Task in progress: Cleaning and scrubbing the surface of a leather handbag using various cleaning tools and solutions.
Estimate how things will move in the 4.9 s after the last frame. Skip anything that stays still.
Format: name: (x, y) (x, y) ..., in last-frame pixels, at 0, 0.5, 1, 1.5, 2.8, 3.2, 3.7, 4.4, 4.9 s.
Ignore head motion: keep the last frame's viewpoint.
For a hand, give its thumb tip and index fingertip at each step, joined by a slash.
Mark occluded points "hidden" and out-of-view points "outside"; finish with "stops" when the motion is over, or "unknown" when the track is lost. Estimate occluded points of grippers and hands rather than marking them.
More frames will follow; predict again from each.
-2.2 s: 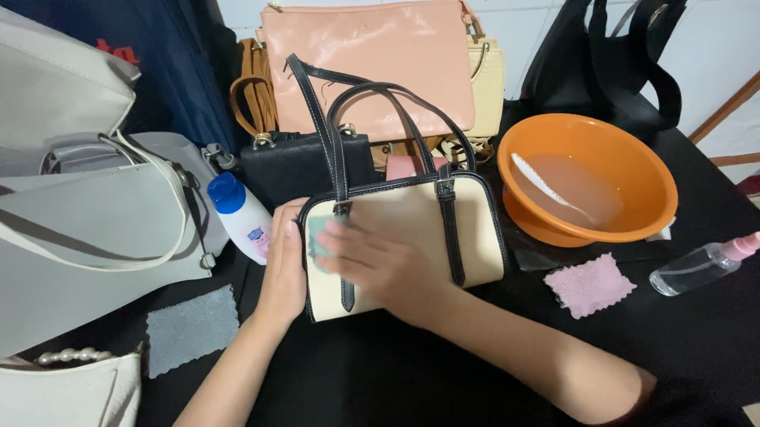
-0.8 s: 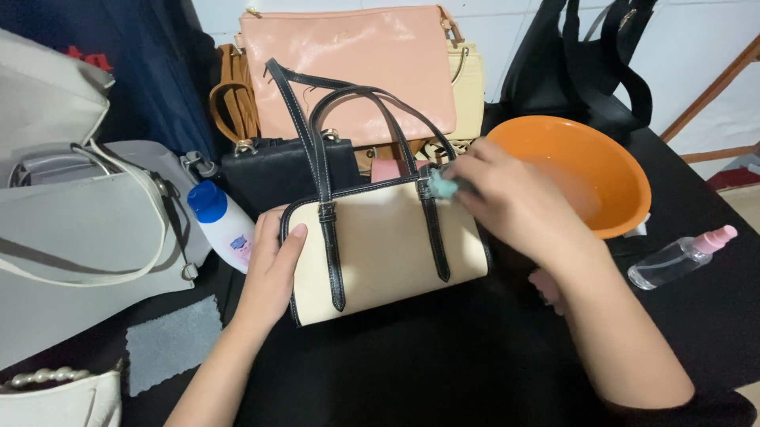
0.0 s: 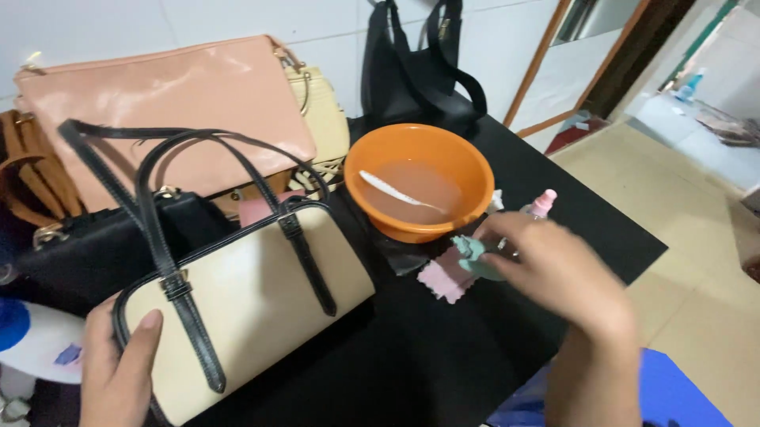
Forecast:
cream handbag with black straps: (243, 306) (243, 304) (254, 302) (251, 287) (232, 303) stops
pink cloth with grey backing: (446, 275) (446, 275) (446, 275) (446, 275) (357, 348) (175, 380) outside outside outside
clear spray bottle with pink nozzle: (534, 211) (528, 222) (546, 232) (541, 272) stops
left hand: (149, 318)/(138, 295) (161, 315)/(143, 294) (175, 317)/(136, 279) (315, 309)/(257, 256) (315, 341)/(290, 291) (223, 370)/(243, 378) outside (372, 280)/(394, 224) (318, 302)/(324, 223)
right hand: (487, 260)/(477, 251) (501, 232)/(524, 213) (525, 225)/(530, 219) (520, 244)/(535, 235) (370, 333)/(359, 293) (230, 310)/(210, 253) (238, 327)/(204, 283) (281, 153)/(189, 150) (235, 168)/(129, 198)

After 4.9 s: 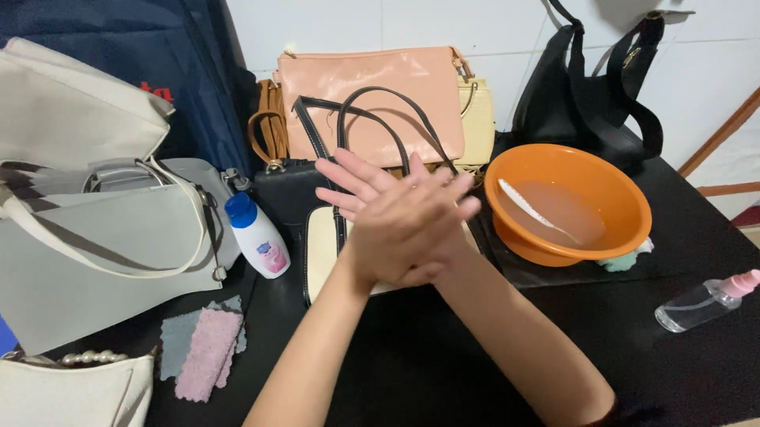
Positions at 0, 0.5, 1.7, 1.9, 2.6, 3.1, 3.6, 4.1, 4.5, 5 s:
grey cloth with scalloped edges: (182, 338) (182, 338) (182, 338) (182, 338) (153, 344) (354, 128) (406, 158) (476, 165) (423, 219) (430, 162)
left hand: (449, 274)/(473, 210) (328, 172)/(345, 215) (187, 309)/(158, 361) (181, 342)/(156, 332) (128, 310)/(114, 323) (299, 116)/(302, 110) (427, 172)/(435, 136) (499, 225)/(512, 166) (373, 185)/(399, 192) (453, 195)/(447, 148)
right hand: (415, 149)/(340, 154) (402, 178)/(324, 194) (485, 133)/(483, 85) (481, 138)/(473, 96) (454, 135)/(455, 95) (472, 138)/(389, 125) (478, 148)/(439, 120) (521, 132)/(492, 97) (503, 126)/(468, 94) (457, 150)/(407, 138)

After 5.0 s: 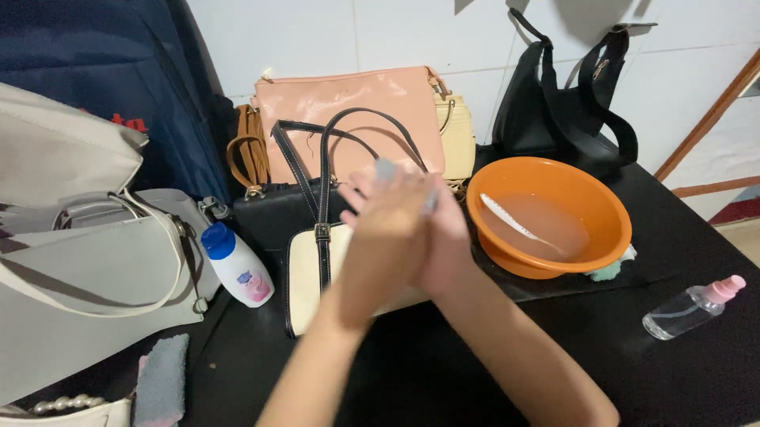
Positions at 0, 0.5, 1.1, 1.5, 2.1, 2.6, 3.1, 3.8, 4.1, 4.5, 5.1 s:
grey cloth with scalloped edges: (401, 184) (475, 209) (114, 357) (158, 399) (174, 367) stops
left hand: (427, 214)/(420, 167) (461, 269)/(497, 234) (132, 330)/(106, 357) (139, 355)/(133, 361) (180, 317)/(216, 307) (301, 258)/(284, 311) (389, 137)/(409, 150) (430, 177)/(432, 189) (482, 183)/(481, 231) (480, 164)/(427, 135) (371, 147)/(372, 136)
right hand: (429, 169)/(378, 160) (505, 149)/(457, 114) (490, 131)/(453, 107) (451, 148)/(435, 143) (339, 288)/(337, 261) (342, 215)/(323, 186) (390, 218)/(384, 169) (458, 200)/(489, 188) (463, 220)/(470, 234) (423, 188)/(383, 183) (373, 220)/(349, 225)

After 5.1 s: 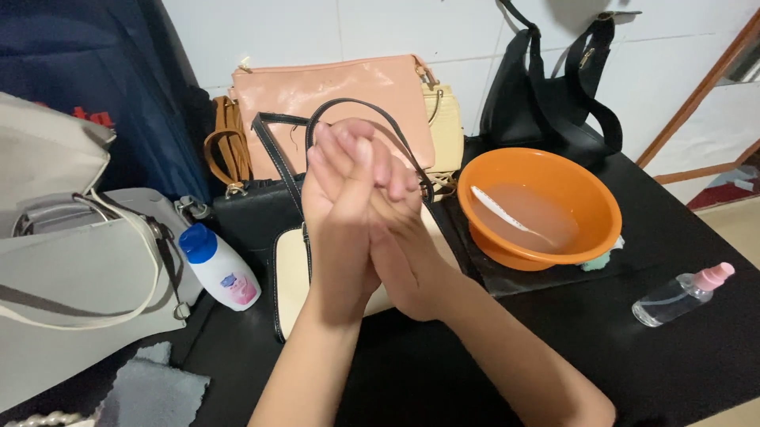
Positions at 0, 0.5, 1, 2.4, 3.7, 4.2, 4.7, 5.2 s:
left hand: (367, 142)/(367, 129) (240, 131)/(292, 209) (270, 155)/(279, 206) (422, 162)/(407, 154) (537, 249)/(501, 188) (551, 262)/(528, 264) (388, 174)/(431, 144) (357, 128)/(403, 117)
right hand: (370, 218)/(344, 223) (315, 302)/(280, 225) (327, 259)/(276, 211) (470, 152)/(408, 132) (562, 103)/(494, 48) (594, 96)/(535, 34) (525, 111)/(444, 65) (430, 163)/(352, 135)

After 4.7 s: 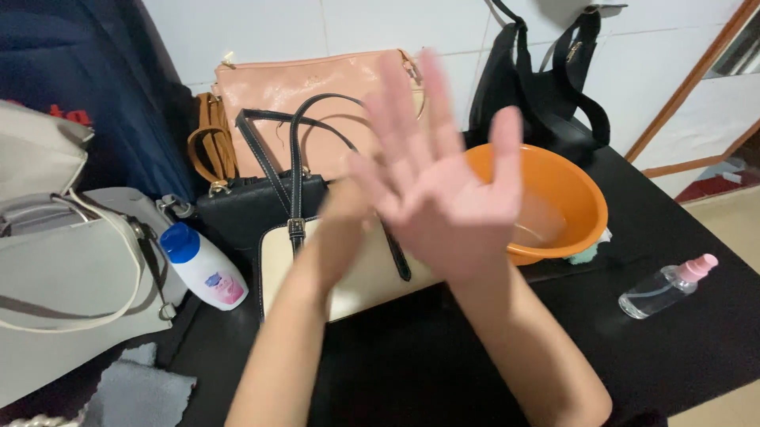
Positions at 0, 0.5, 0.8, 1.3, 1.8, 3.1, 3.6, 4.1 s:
left hand: (371, 173)/(416, 142) (335, 127)/(385, 115) (380, 141)/(416, 121) (474, 228)/(441, 167) (500, 215)/(472, 148) (245, 137)/(291, 104) (407, 169)/(381, 145) (375, 160)/(365, 180)
right hand: (510, 107)/(427, 61) (414, 161)/(336, 133) (426, 157)/(382, 125) (514, 109)/(404, 67) (541, 98)/(455, 46) (297, 270)/(270, 197) (368, 209)/(360, 182) (382, 181)/(390, 186)

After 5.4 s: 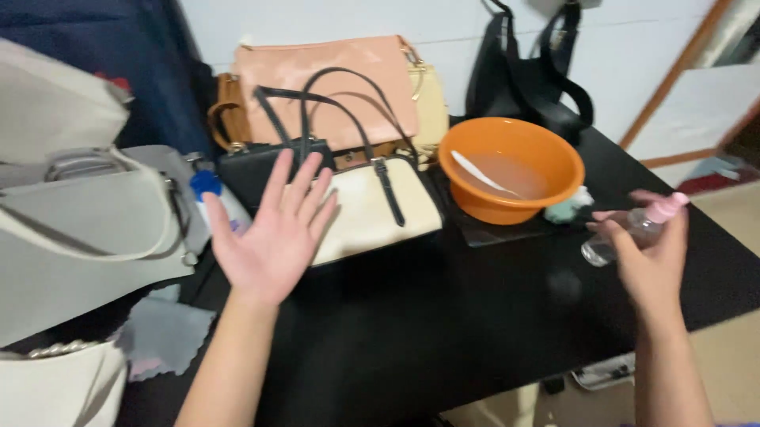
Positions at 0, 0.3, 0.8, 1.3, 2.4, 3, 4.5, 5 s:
clear spray bottle with pink nozzle: (629, 231) (504, 225) (398, 239) (406, 223) (356, 238) (342, 257) (434, 236) (433, 239)
left hand: (207, 193)/(289, 153) (216, 195)/(294, 161) (234, 199)/(307, 170) (243, 199)/(273, 231) (242, 198)/(317, 171) (261, 203)/(312, 177) (254, 202)/(299, 168) (292, 201)/(303, 236)
right hand: (605, 221)/(633, 200) (481, 221)/(501, 148) (373, 233)/(368, 174) (398, 206)/(389, 189) (357, 258)/(332, 215) (342, 273)/(316, 240) (416, 245)/(423, 203) (414, 243)/(423, 206)

